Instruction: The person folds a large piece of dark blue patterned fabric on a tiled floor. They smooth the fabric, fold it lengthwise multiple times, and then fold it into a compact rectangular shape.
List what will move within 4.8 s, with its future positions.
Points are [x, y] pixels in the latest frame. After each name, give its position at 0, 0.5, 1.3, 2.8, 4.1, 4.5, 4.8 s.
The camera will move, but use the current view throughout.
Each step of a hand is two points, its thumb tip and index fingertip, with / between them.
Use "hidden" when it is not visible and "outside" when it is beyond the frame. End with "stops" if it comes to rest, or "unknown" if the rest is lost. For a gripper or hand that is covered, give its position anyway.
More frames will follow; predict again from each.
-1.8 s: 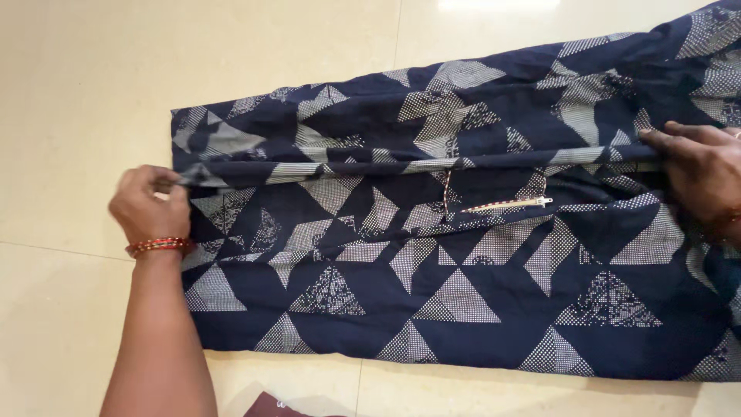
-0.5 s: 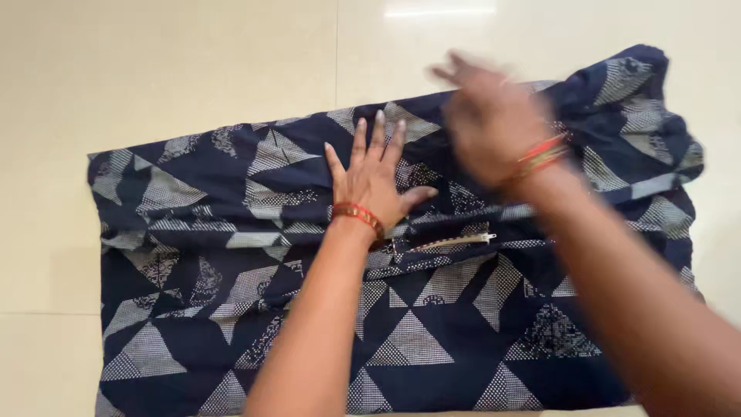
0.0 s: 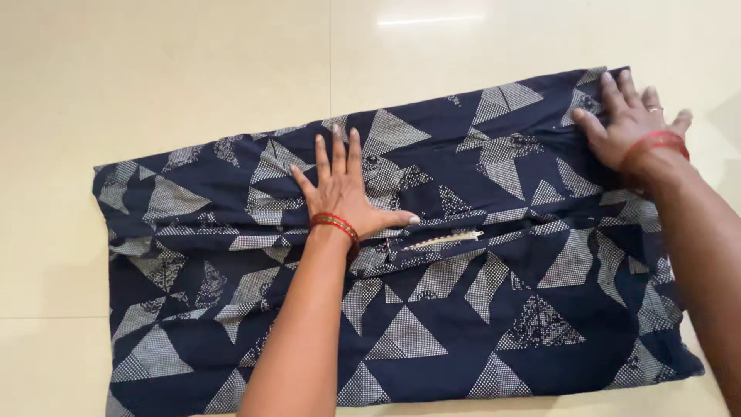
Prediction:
dark blue patterned garment: [405, 255] [402, 257] [407, 256] [427, 260] stops
left hand: [415, 227]/[348, 129] [409, 228]/[343, 130] [395, 217]/[349, 139] [384, 183]/[376, 135] [391, 184]/[368, 140] stops
right hand: [567, 113]/[601, 72] [486, 138]/[502, 94] [385, 184]/[387, 141] [408, 184]/[409, 137] [402, 182]/[387, 140] [533, 121]/[551, 80] [571, 113]/[602, 76]

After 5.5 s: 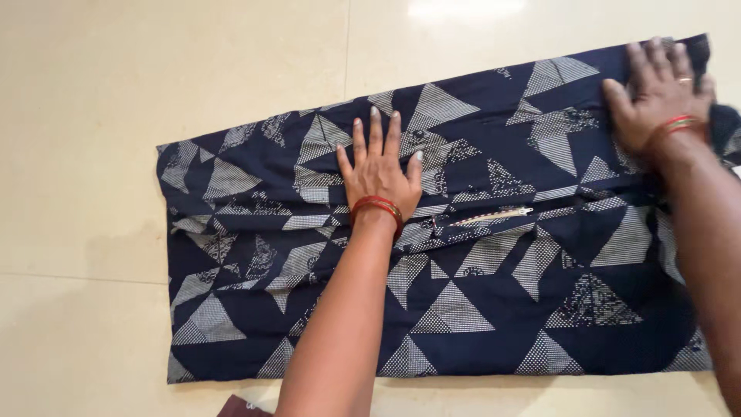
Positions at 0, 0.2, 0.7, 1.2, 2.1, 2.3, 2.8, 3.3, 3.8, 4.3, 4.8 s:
dark blue patterned garment: [452, 229] [455, 230] [448, 232] [446, 231] [450, 228] [437, 228] [432, 215] [428, 209] [420, 219] [430, 207] [438, 210]
left hand: [416, 155]/[394, 111] [418, 154]/[393, 110] [414, 155]/[393, 110] [416, 156]/[395, 110] [414, 153]/[393, 109] [404, 154]/[380, 110] [437, 281]/[427, 227] [359, 265]/[334, 238] [362, 274]/[358, 266] [334, 311]/[343, 302] [248, 332]/[260, 322]
right hand: [603, 85]/[629, 40] [616, 77]/[651, 39] [494, 121]/[508, 73] [506, 134]/[510, 106] [482, 271]/[472, 218] [475, 273]/[463, 221] [459, 257]/[446, 203] [460, 236]/[457, 185] [487, 253]/[481, 241] [553, 267]/[544, 253] [653, 295]/[644, 277]

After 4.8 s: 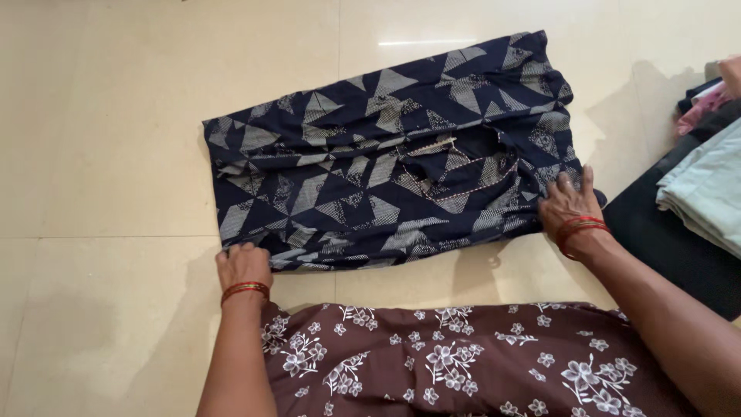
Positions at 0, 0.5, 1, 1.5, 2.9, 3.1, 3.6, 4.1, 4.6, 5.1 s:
dark blue patterned garment: [403, 164] [396, 157] [392, 150] [399, 163] [401, 166] [399, 165] [399, 169] stops
left hand: [257, 265]/[265, 260] [219, 242]/[220, 222] [242, 232]/[202, 216] [232, 260]/[225, 260] [231, 234]/[204, 227] [232, 233]/[207, 230] [243, 227]/[206, 210] [381, 219]/[354, 182] stops
right hand: [555, 218]/[551, 209] [591, 173]/[588, 150] [545, 173]/[586, 154] [552, 203]/[577, 184] [560, 153]/[565, 150] [553, 170]/[563, 169] [555, 168]/[580, 154] [387, 213]/[380, 179] [468, 184]/[481, 145] [471, 162]/[493, 134]

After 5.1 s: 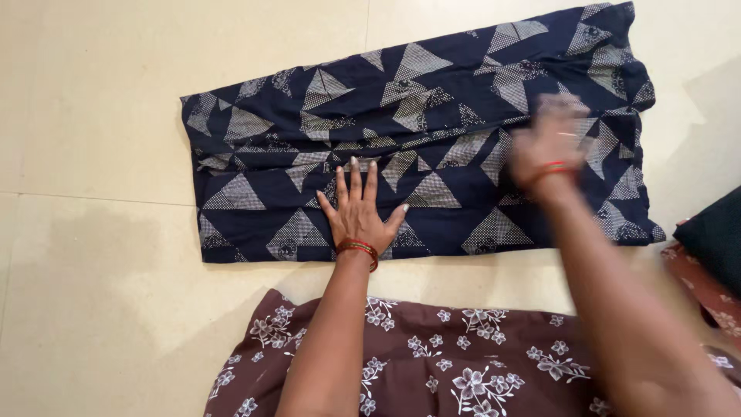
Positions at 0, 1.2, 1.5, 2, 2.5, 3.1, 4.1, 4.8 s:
dark blue patterned garment: [423, 148] [423, 148] [422, 148] [422, 148] [431, 156] [427, 160] [429, 161] [405, 171]
left hand: [405, 209]/[372, 160] [398, 211]/[367, 159] [398, 208]/[365, 159] [394, 207]/[368, 159] [305, 194]/[262, 170] [393, 189]/[379, 152] [434, 142]/[416, 100] [367, 154]/[331, 116]
right hand: [517, 139]/[549, 104] [394, 195]/[384, 155] [498, 162]/[519, 116] [396, 192]/[391, 158] [475, 182]/[488, 138] [474, 184]/[488, 141] [474, 184]/[486, 140] [402, 135]/[409, 97]

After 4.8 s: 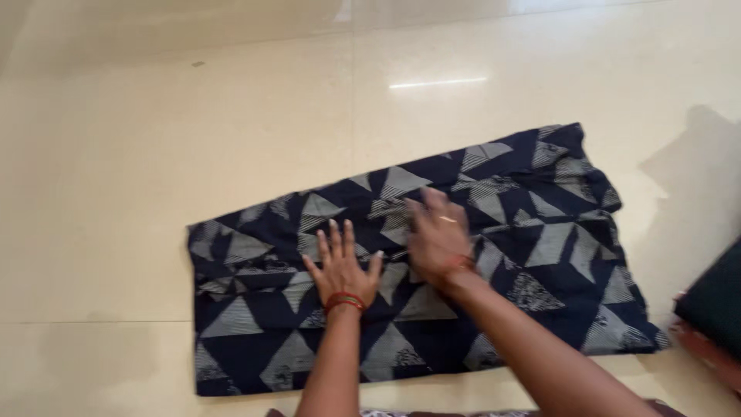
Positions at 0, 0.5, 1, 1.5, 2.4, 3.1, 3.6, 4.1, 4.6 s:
dark blue patterned garment: [419, 269] [413, 269] [419, 270] [420, 268] [415, 266] [436, 283] [443, 283] stops
left hand: [382, 253]/[347, 221] [377, 253]/[337, 220] [381, 254]/[341, 221] [384, 253]/[344, 222] [444, 268]/[416, 233] [420, 336]/[396, 307] [426, 338]/[406, 314] [421, 331]/[401, 315] [429, 317]/[416, 319]
right hand: [414, 236]/[417, 202] [492, 177]/[509, 139] [526, 159]/[540, 127] [440, 189]/[440, 156] [476, 197]/[464, 190] [519, 270]/[491, 243] [542, 297]/[506, 268] [537, 299]/[499, 277] [531, 316]/[494, 290]

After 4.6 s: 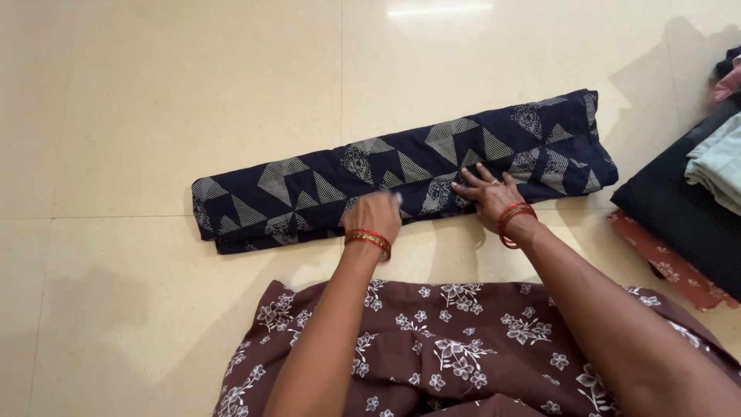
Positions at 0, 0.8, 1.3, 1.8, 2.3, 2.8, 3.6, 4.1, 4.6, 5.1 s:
dark blue patterned garment: [408, 176] [396, 185] [398, 192] [391, 190] [390, 195] [397, 183] [427, 163] [426, 160] [433, 161] [425, 160]
left hand: [395, 204]/[384, 209] [412, 177]/[390, 143] [412, 202]/[392, 156] [414, 197]/[387, 155] [415, 198]/[387, 157] [405, 195]/[388, 156] [435, 162]/[428, 127] [349, 158]/[311, 139] [260, 183]/[221, 176] [415, 156]/[394, 124]
right hand: [481, 206]/[453, 186] [463, 211]/[445, 193] [390, 174]/[390, 141] [468, 139]/[490, 109] [509, 131]/[527, 102] [400, 174]/[398, 143] [438, 144]/[454, 116] [441, 143]/[458, 116] [443, 144]/[461, 118] [437, 142]/[455, 116]

